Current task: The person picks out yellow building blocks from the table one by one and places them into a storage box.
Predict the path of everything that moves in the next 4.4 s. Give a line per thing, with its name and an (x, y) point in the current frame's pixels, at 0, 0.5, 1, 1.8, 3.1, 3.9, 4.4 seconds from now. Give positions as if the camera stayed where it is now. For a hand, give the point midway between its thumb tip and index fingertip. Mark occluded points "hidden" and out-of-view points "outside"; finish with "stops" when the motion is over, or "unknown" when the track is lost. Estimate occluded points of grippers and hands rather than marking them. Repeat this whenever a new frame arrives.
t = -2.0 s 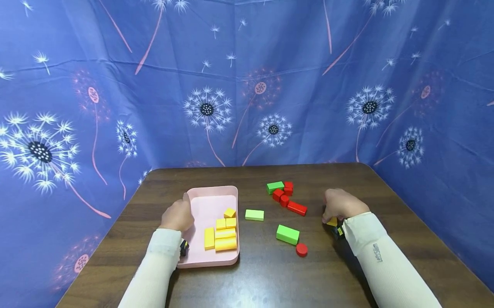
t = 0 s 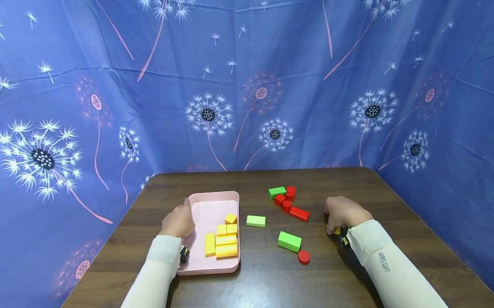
yellow building block: (337, 230) (337, 230) (331, 228) (312, 216) (288, 214) (272, 212) (263, 211)
right hand: (336, 226) (336, 228) (328, 225) (315, 220) (295, 221) (278, 220) (264, 218)

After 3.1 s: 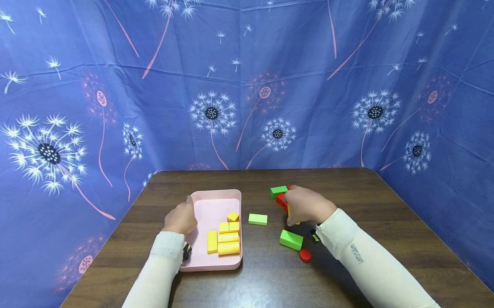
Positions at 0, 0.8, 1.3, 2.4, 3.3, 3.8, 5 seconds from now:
yellow building block: (291, 213) (275, 210) (265, 210) (247, 209) (237, 215) (234, 219) (230, 221)
right hand: (298, 220) (280, 219) (266, 216) (246, 214) (240, 227) (237, 229) (233, 231)

